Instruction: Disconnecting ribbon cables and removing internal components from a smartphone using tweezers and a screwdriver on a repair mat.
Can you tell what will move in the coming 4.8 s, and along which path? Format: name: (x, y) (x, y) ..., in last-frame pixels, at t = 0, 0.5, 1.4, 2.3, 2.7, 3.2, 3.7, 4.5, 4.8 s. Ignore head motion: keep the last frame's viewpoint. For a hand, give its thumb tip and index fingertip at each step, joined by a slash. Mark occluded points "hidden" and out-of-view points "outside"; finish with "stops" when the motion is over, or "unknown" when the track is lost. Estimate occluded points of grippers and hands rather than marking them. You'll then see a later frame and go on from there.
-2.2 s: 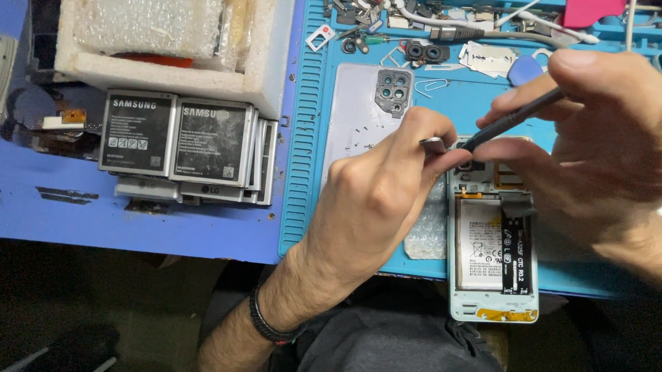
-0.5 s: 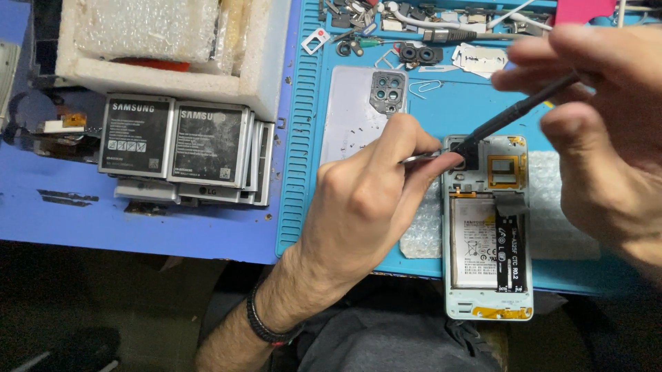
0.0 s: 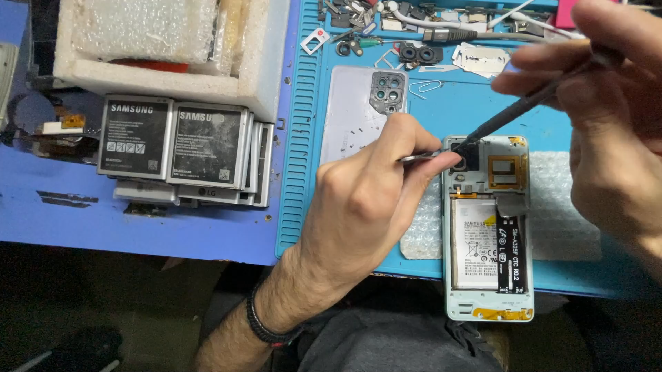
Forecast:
dark precision screwdriver: (530, 102) (520, 114) (522, 112) (521, 113) (526, 101) (527, 157) (493, 128) (586, 79) (524, 103)
black curved tweezers: (426, 156) (424, 153) (418, 170) (423, 202) (422, 203) (407, 201) (382, 198) (406, 190) (410, 174)
left hand: (452, 157)/(427, 153) (451, 156)/(427, 152) (447, 166)/(418, 168) (431, 170)/(415, 216) (430, 164)/(420, 209) (438, 181)/(405, 206) (419, 182)/(377, 198) (450, 187)/(424, 158) (445, 164)/(419, 163)
right hand: (576, 77)/(582, 17) (562, 95)/(561, 53) (576, 78)/(576, 40) (553, 85)/(569, 44) (575, 70)/(581, 12) (471, 157)/(460, 122) (425, 128)/(421, 123) (652, 20)/(594, 9) (544, 78)/(602, 28)

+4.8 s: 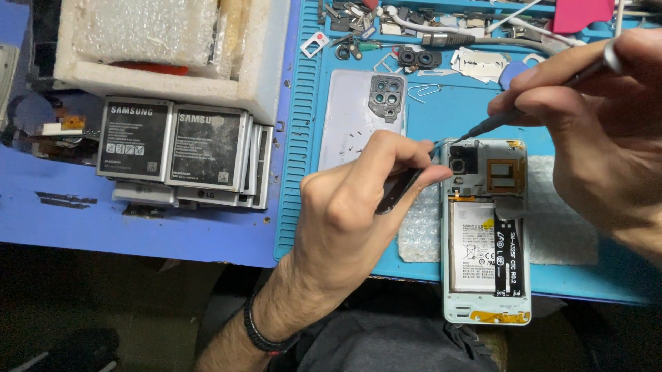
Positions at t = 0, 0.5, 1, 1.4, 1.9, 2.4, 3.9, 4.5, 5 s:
dark precision screwdriver: (522, 107) (514, 112) (504, 107) (506, 114) (519, 96) (515, 97) (514, 102) (517, 103) (521, 92)
black curved tweezers: (410, 178) (408, 158) (403, 146) (412, 145) (424, 151) (427, 150) (431, 174) (422, 174) (415, 178)
left hand: (444, 168)/(419, 166) (443, 166)/(423, 145) (428, 150)/(420, 136) (435, 156)/(426, 137) (447, 158)/(434, 147) (445, 154)/(434, 148) (448, 161)/(440, 169) (447, 162)/(427, 170) (437, 166)/(421, 178)
right hand: (543, 83)/(599, 34) (536, 93)/(582, 50) (480, 117)/(540, 62) (527, 88)/(558, 51) (564, 64)/(566, 21) (551, 76)/(561, 21) (547, 68)/(557, 22) (541, 74)/(555, 36) (564, 76)/(551, 28)

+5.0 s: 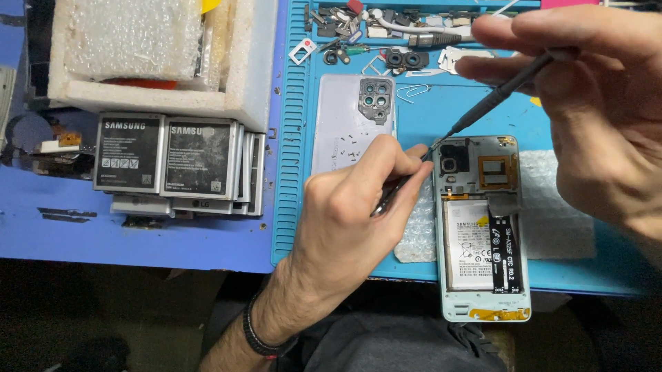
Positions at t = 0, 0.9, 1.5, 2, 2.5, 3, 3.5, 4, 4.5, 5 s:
dark precision screwdriver: (502, 92) (494, 88) (501, 96) (494, 95) (498, 125) (502, 156) (419, 153) (497, 36) (542, 102) (536, 114)
black curved tweezers: (402, 181) (400, 187) (400, 190) (399, 193) (393, 190) (382, 193) (281, 178) (334, 165) (419, 135) (440, 108)
left hand: (424, 168)/(408, 181) (419, 172)/(401, 192) (417, 175)/(408, 184) (416, 176)/(407, 188) (416, 171)/(398, 195) (406, 174)/(394, 202) (321, 145)/(294, 167) (371, 153)/(347, 144) (438, 145)/(427, 105) (451, 131)/(451, 112)
right hand: (543, 74)/(527, 28) (542, 71)/(532, 6) (529, 63)/(541, 18) (531, 71)/(539, 9) unknown

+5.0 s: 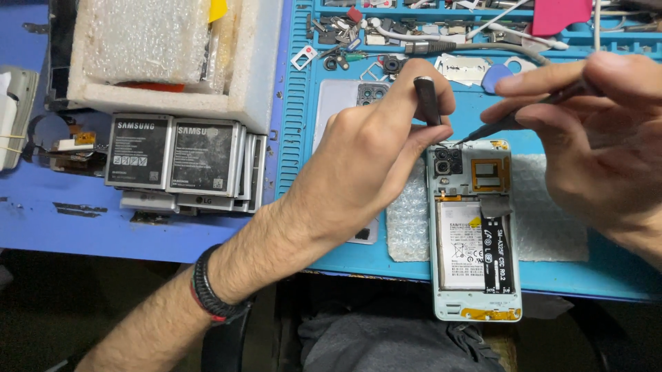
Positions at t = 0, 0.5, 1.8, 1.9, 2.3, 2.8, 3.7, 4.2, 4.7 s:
black curved tweezers: (430, 109) (433, 99) (426, 101) (425, 100) (417, 125) (407, 150) (403, 159) stops
left hand: (442, 131)/(439, 112) (453, 118)/(450, 100) (448, 126)/(441, 106) (447, 128)/(439, 107) (444, 143)/(424, 127) (436, 151)/(410, 148) (434, 156)/(402, 159) (432, 155)/(398, 165) (431, 156)/(399, 164)
right hand: (541, 107)/(586, 66) (486, 123)/(535, 75) (552, 83)/(561, 57) (570, 70)/(563, 40) (577, 70)/(574, 38) (543, 83)/(558, 57) (563, 79)/(563, 39) (557, 82)/(565, 42) (551, 89)/(568, 34)

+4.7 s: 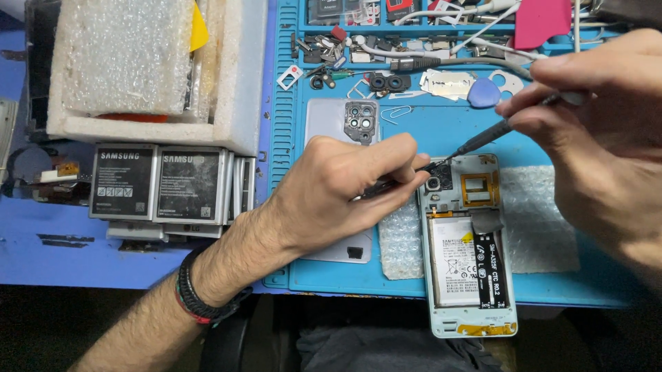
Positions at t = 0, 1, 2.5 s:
dark precision screwdriver: (503, 127) (534, 104) (575, 126)
black curved tweezers: (393, 184) (379, 159) (391, 99)
left hand: (422, 178)/(390, 188) (421, 156)/(388, 161) (424, 125)/(415, 98)
right hand: (536, 111)/(550, 58) (516, 108)/(498, 72) (624, 91)/(586, 69)

